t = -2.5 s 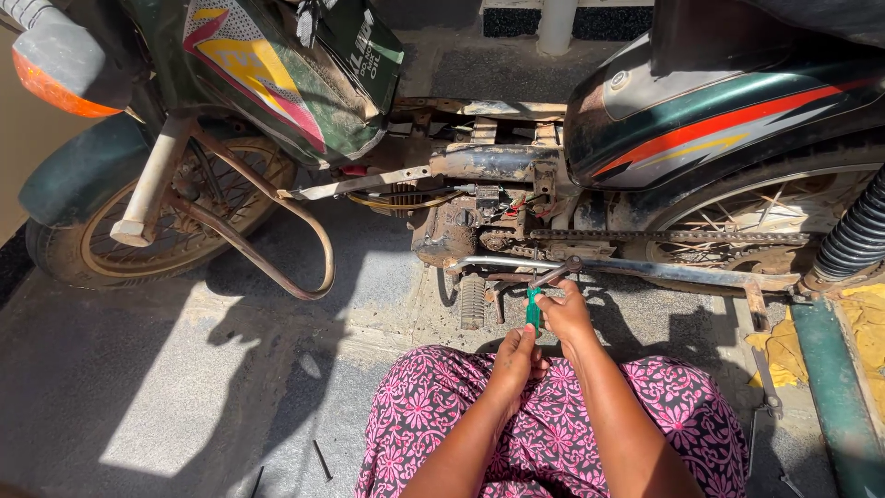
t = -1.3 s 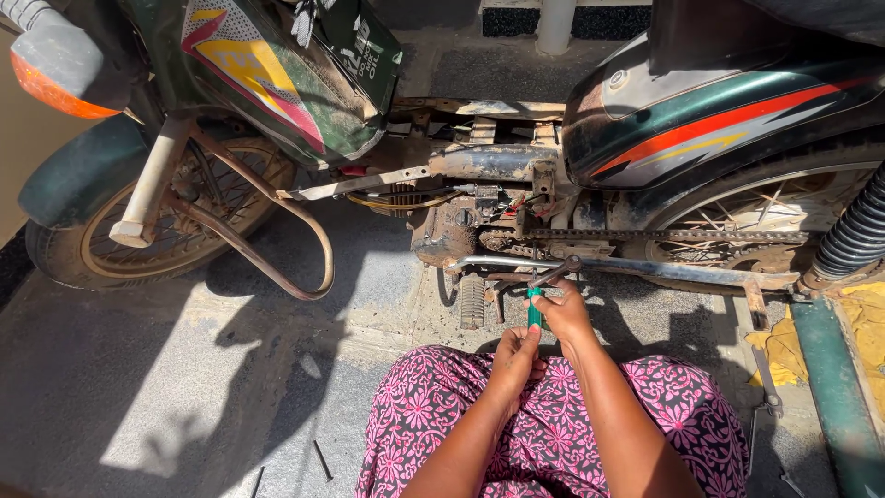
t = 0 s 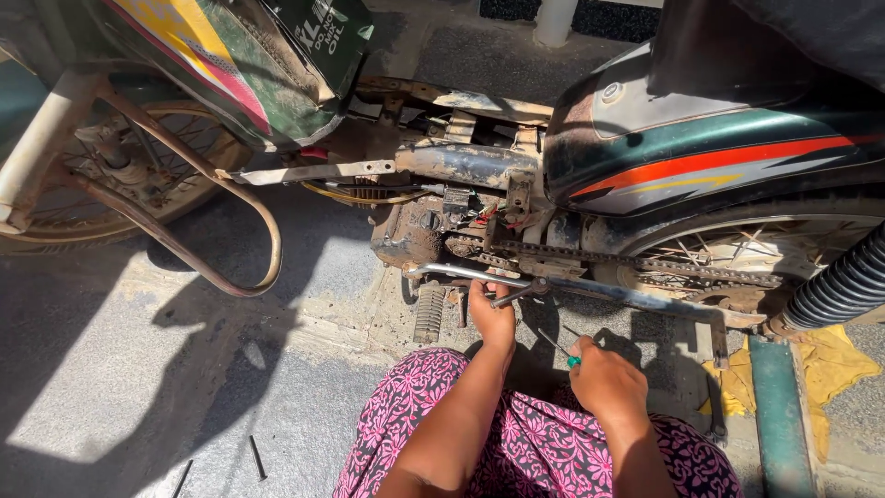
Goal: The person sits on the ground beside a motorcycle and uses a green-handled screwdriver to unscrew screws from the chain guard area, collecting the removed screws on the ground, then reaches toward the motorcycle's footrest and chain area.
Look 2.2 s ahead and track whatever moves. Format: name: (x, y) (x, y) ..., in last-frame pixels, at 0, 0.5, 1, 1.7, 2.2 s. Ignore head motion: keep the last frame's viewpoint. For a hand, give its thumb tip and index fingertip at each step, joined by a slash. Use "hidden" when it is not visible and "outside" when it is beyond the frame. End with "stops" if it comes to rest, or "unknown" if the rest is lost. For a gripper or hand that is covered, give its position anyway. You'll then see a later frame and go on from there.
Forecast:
green-handled screwdriver: (568, 358) (548, 354) (548, 358) stops
left hand: (504, 276)/(498, 276) (503, 260)/(495, 260) (502, 258)/(499, 261) (498, 264)/(501, 270) (500, 281)/(503, 297)
right hand: (579, 369)/(580, 349) (559, 361)/(561, 346) stops

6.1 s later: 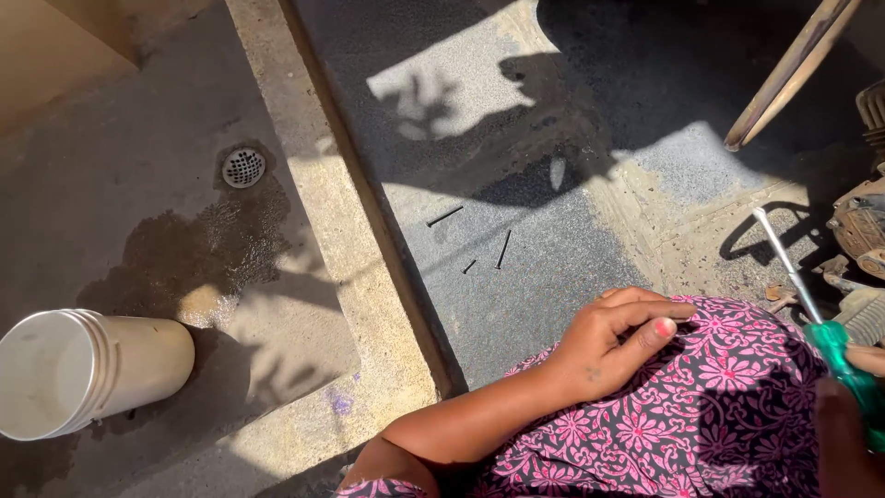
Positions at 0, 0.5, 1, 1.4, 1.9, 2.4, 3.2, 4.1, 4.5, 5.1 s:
green-handled screwdriver: (821, 326) (478, 240) (434, 244) (436, 238) (444, 254) (498, 261) (477, 263) (444, 278) stops
long black screw: (444, 217) (444, 217) (444, 217) (448, 212) (472, 222) stops
long black screw: (503, 249) (503, 249) (503, 249) (503, 249) (503, 249) (503, 249) (482, 230) stops
short black screw: (469, 266) (469, 266) (469, 266) (469, 266) (469, 266) (469, 266) (469, 266) (462, 247) stops
left hand: (664, 324)/(674, 315) (481, 252)/(480, 265) (433, 252)/(428, 259) (439, 247)/(430, 254) (446, 262)/(437, 269) (495, 271)/(486, 275) (472, 272)/(465, 277) (435, 286)/(432, 289) stops
right hand: (833, 383)/(844, 369) (646, 345)/(661, 323) (745, 361)/(750, 356) (755, 379)/(763, 375) (772, 380)/(780, 377) (779, 377)/(790, 375) (801, 386)/(802, 389) (798, 399)/(806, 393) (808, 413)/(817, 402) (819, 413)/(829, 412)

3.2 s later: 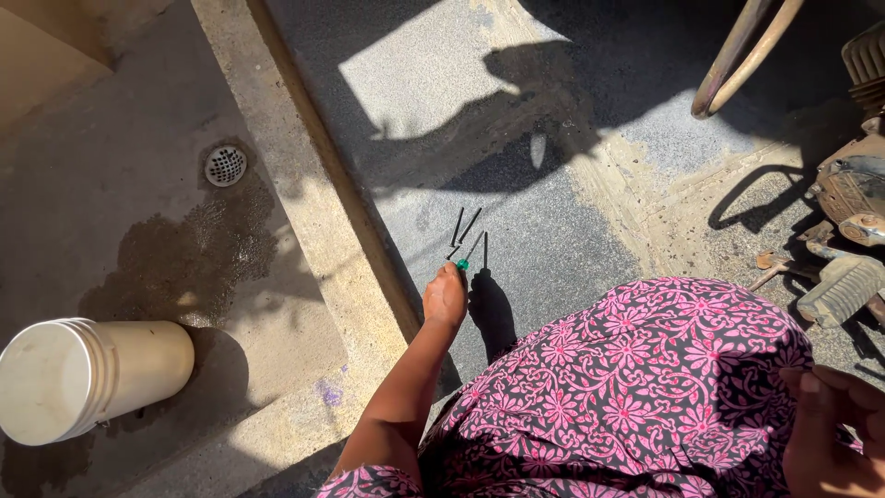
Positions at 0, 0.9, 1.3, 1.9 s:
green-handled screwdriver: (465, 261) (431, 278) stops
left hand: (459, 271)/(453, 276) (422, 287)/(420, 289) stops
right hand: (808, 395)/(810, 397) (806, 415)/(815, 406) (818, 432)/(827, 418) (830, 435)/(841, 433)

